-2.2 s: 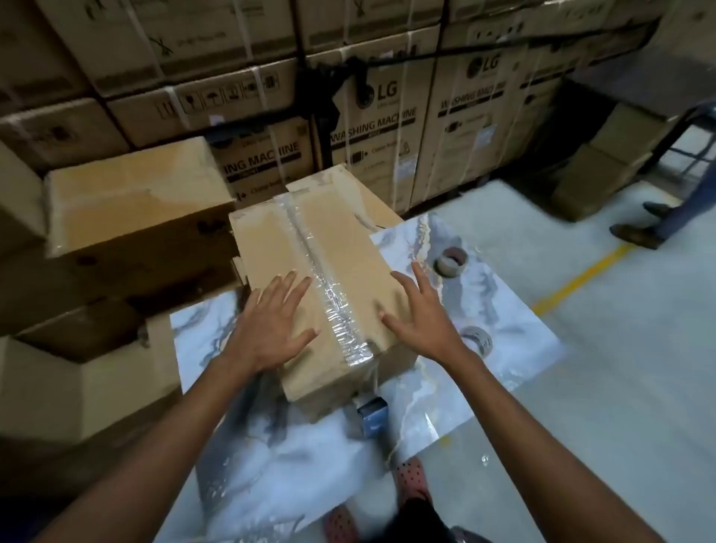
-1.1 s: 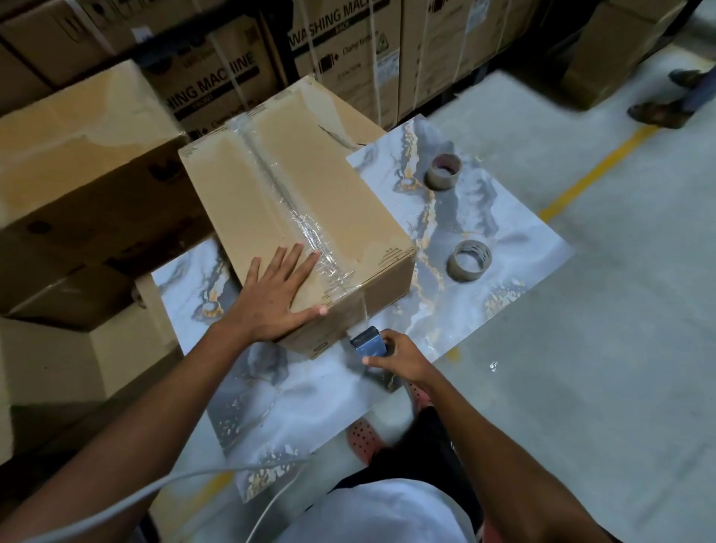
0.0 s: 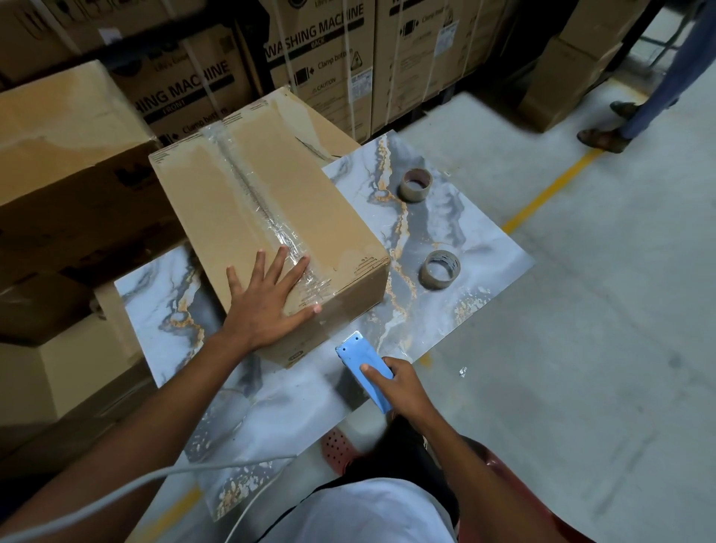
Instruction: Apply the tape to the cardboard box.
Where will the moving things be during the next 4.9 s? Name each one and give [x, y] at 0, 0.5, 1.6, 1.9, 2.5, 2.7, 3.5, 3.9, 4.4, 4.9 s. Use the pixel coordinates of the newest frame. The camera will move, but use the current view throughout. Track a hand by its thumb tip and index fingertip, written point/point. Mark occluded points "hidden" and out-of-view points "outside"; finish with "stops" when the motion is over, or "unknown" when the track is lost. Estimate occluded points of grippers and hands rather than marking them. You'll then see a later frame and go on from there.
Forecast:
blue tape dispenser with clear tape roll: [365, 371] [362, 367] [379, 354] [407, 340] [410, 231] [384, 205] [311, 216] [296, 231] [298, 227] [293, 233]
left hand: [319, 304]/[305, 254] [318, 304]/[304, 255] [319, 304]/[304, 255] [319, 304]/[304, 255] [320, 306]/[303, 256] [315, 301]/[302, 256] [271, 189]/[266, 177] [253, 200]/[253, 197] [263, 204]/[263, 203] [255, 202]/[256, 201]
right hand: [362, 363]/[372, 381] [356, 351]/[368, 374] [372, 339]/[382, 360] [403, 323]/[406, 343] [410, 228]/[404, 239] [379, 202]/[382, 220] [313, 201]/[291, 238] [298, 219]/[280, 248] [290, 221]/[285, 215] [281, 232]/[280, 225]

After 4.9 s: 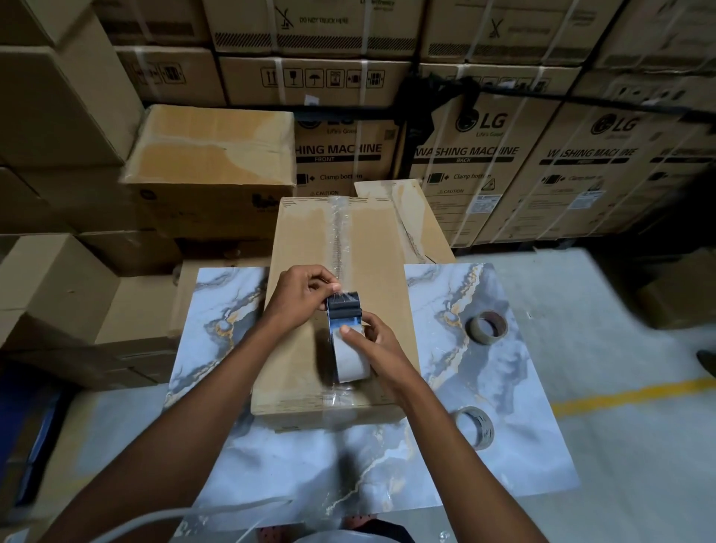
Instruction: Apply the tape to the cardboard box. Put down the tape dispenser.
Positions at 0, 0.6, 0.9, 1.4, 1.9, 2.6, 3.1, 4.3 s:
right hand: [339, 329]/[343, 317] [342, 326]/[339, 320] [362, 297]/[359, 297] [357, 291]/[356, 294] [359, 293]/[359, 295] [359, 293]/[356, 287] stops

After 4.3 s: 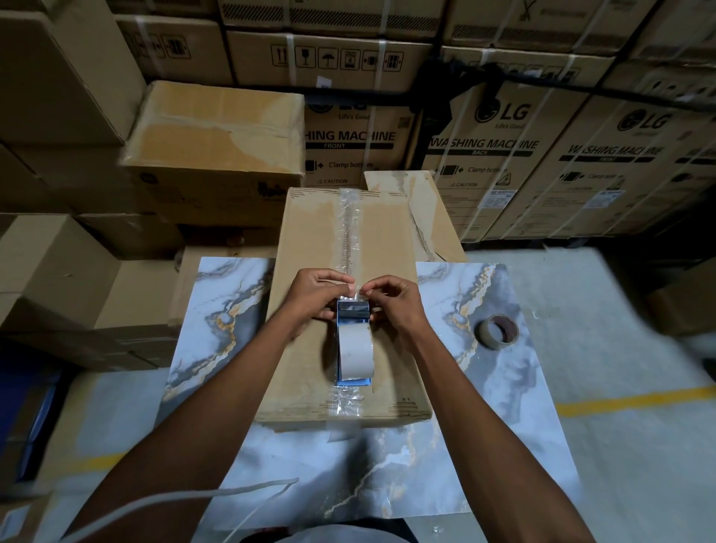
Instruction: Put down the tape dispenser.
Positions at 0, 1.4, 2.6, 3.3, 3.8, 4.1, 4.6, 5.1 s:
blue tape dispenser with clear tape roll: [355, 341] [357, 344] [357, 342] [356, 343] [365, 328] [396, 323] [400, 326] [405, 328]
left hand: [354, 290]/[353, 283] [345, 290]/[345, 282] [347, 289]/[345, 290] [341, 290]/[342, 290] [339, 294]/[330, 275] [365, 395]/[350, 332] [349, 440]/[352, 364] [367, 432]/[355, 354]
right hand: [368, 295]/[364, 294] [364, 292]/[360, 290] [370, 289]/[367, 294] [365, 310]/[371, 308] [376, 312]/[391, 296] [408, 308]/[423, 293] [412, 312]/[423, 296] [418, 313]/[426, 297]

